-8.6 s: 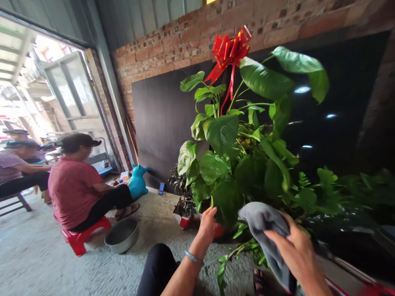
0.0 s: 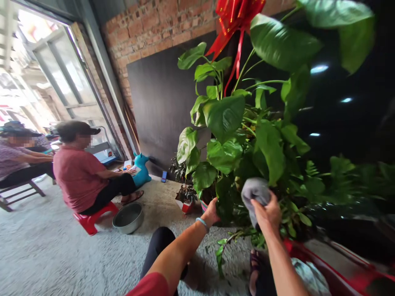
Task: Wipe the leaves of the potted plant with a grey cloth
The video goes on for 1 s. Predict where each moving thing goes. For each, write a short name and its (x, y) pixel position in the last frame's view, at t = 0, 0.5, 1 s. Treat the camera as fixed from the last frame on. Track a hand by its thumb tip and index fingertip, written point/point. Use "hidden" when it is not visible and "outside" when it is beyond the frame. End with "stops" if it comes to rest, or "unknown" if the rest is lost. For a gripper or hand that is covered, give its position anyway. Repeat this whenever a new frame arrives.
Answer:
left hand: (219, 197)/(227, 199) (222, 213)/(228, 217) (215, 200)/(221, 204)

